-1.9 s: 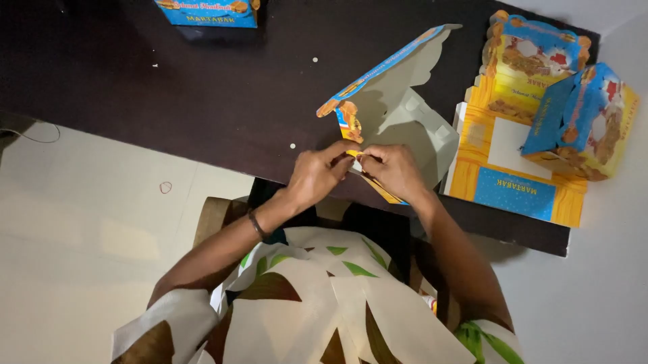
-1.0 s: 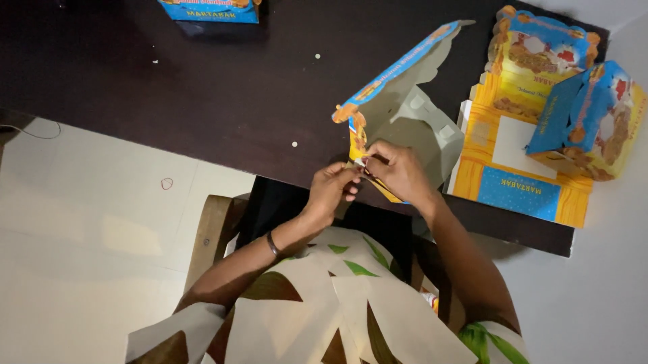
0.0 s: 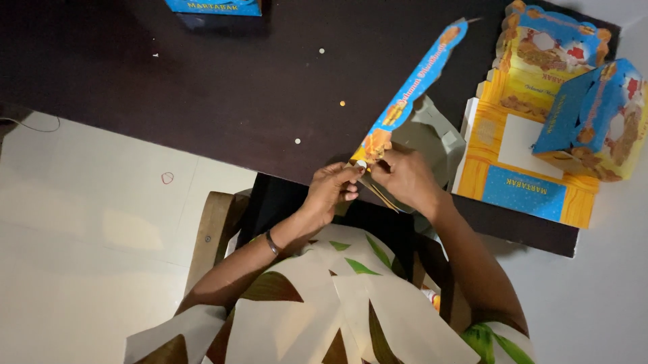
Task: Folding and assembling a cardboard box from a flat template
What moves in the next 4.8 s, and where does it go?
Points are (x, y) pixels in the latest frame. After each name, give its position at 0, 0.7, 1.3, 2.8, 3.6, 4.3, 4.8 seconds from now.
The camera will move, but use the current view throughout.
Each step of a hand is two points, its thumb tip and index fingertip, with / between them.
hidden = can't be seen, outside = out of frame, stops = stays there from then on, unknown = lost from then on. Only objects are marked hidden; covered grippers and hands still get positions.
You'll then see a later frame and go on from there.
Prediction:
blue and yellow cardboard martabak box with white interior: (410, 127) (419, 133) (419, 140) (421, 146) stops
left hand: (363, 172)/(356, 174) (362, 167)/(357, 174) (362, 177)/(355, 179) (358, 176)/(358, 182) (354, 183)/(359, 185) (364, 183)/(362, 188) (359, 183)/(358, 188)
right hand: (373, 164)/(382, 165) (371, 171)/(372, 175) (373, 170)/(386, 173) (368, 172)/(379, 172) (377, 194)/(379, 180) (377, 182)/(373, 173) (378, 186)/(376, 185)

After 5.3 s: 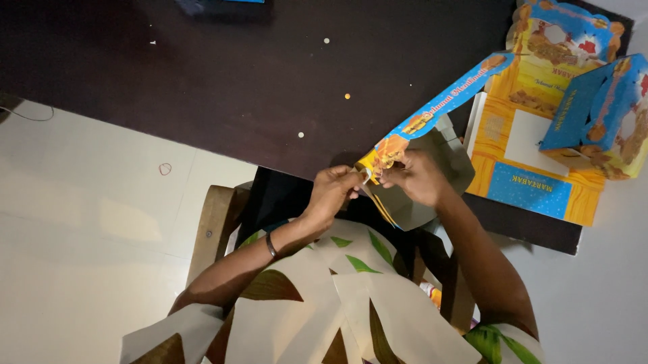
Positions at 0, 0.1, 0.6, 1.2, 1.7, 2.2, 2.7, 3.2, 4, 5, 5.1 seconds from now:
blue and yellow cardboard martabak box with white interior: (427, 145) (427, 145) (427, 149) (428, 151) (424, 151) (415, 146) (357, 107) (351, 106) (358, 101) (334, 113) (336, 113)
left hand: (364, 177)/(361, 181) (363, 179)/(361, 183) (365, 179)/(360, 184) (364, 182)/(357, 191) (363, 180)/(358, 185) (347, 186)/(353, 186) (339, 196)/(345, 184) (329, 201)/(345, 181) (338, 164)/(344, 167) (346, 149)/(338, 156) (357, 152)/(347, 162)
right hand: (383, 173)/(378, 170) (380, 176)/(378, 171) (381, 186)/(386, 182) (367, 192)/(377, 180) (371, 183)/(388, 182) (360, 175)/(380, 179) (347, 169)/(363, 169) (356, 162)/(359, 164) (354, 161)/(387, 172) (374, 173)/(381, 178) (368, 171)/(379, 174)

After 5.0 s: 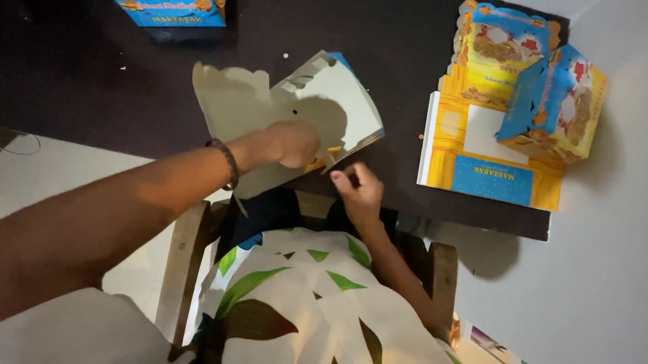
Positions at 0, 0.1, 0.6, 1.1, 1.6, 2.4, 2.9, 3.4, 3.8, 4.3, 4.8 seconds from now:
blue and yellow cardboard martabak box with white interior: (294, 121) (294, 121) (293, 136) (300, 144) (299, 147) (292, 151) (290, 154) stops
left hand: (310, 155)/(303, 163) (319, 157)/(312, 167) (329, 161)/(327, 161) (332, 157)/(331, 166) (332, 157)/(335, 159) (331, 160)/(330, 166) (333, 167)/(329, 165) (327, 168)/(330, 165) stops
right hand: (334, 173)/(343, 179) (327, 172)/(340, 175) (346, 167)/(348, 164) (343, 154)/(348, 154) (344, 154)/(356, 158) (341, 162)/(350, 161) (336, 166)/(342, 166) (334, 173)/(338, 171) (334, 171)/(339, 167) (337, 171)/(339, 170) (337, 174)/(339, 172)

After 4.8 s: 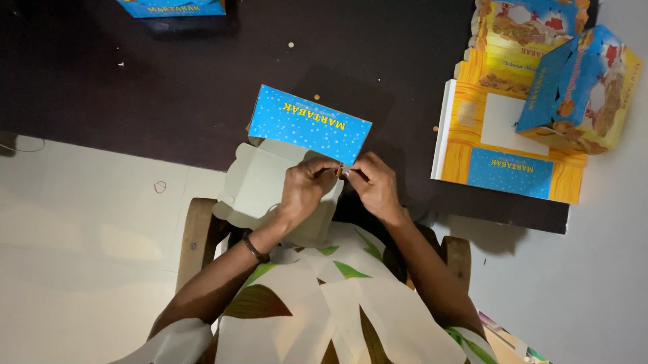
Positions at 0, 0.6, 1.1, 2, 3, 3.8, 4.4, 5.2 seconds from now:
blue and yellow cardboard martabak box with white interior: (295, 154) (297, 151) (296, 146) (296, 143) stops

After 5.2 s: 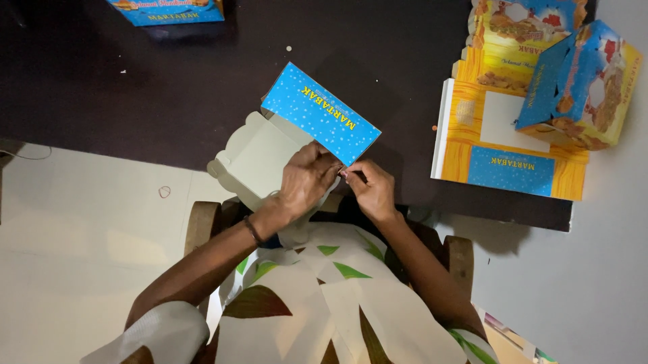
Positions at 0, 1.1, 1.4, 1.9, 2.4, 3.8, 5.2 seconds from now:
blue and yellow cardboard martabak box with white interior: (299, 142) (298, 140) (298, 140) (304, 134) (322, 123) (328, 116) (319, 126)
left hand: (340, 164)/(337, 164) (347, 171)/(335, 168) (350, 169)/(336, 167) (357, 158)/(346, 161) (378, 125)/(367, 119) (293, 99)/(278, 97) (290, 138)/(259, 103)
right hand: (344, 173)/(345, 169) (366, 171)/(360, 168) (370, 169)/(369, 155) (373, 165)/(375, 144) (390, 157)/(393, 138) (414, 147)/(409, 137) (326, 189)/(344, 153)

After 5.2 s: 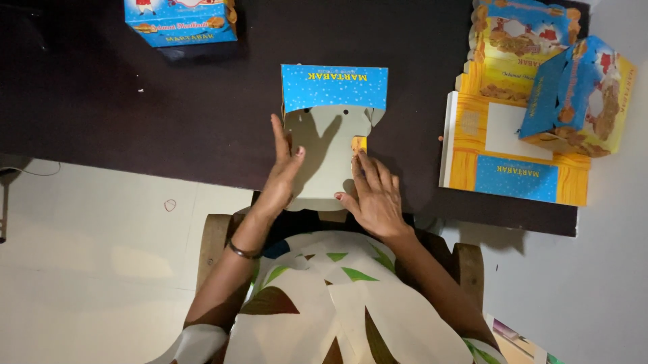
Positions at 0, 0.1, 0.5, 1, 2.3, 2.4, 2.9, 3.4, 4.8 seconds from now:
left hand: (304, 146)/(272, 113) (317, 148)/(277, 115) (303, 143)/(260, 122) (303, 193)/(291, 150) (365, 181)/(352, 179) (362, 180)/(355, 179) (358, 179)/(357, 185) (361, 180)/(355, 190) (369, 190)/(359, 202)
right hand: (336, 196)/(353, 161) (337, 196)/(352, 162) (334, 198)/(352, 161) (346, 199)/(351, 163) (372, 204)/(367, 201) (372, 202)/(368, 199) (375, 197)/(373, 197) (377, 194)/(369, 195) (373, 200)/(374, 202)

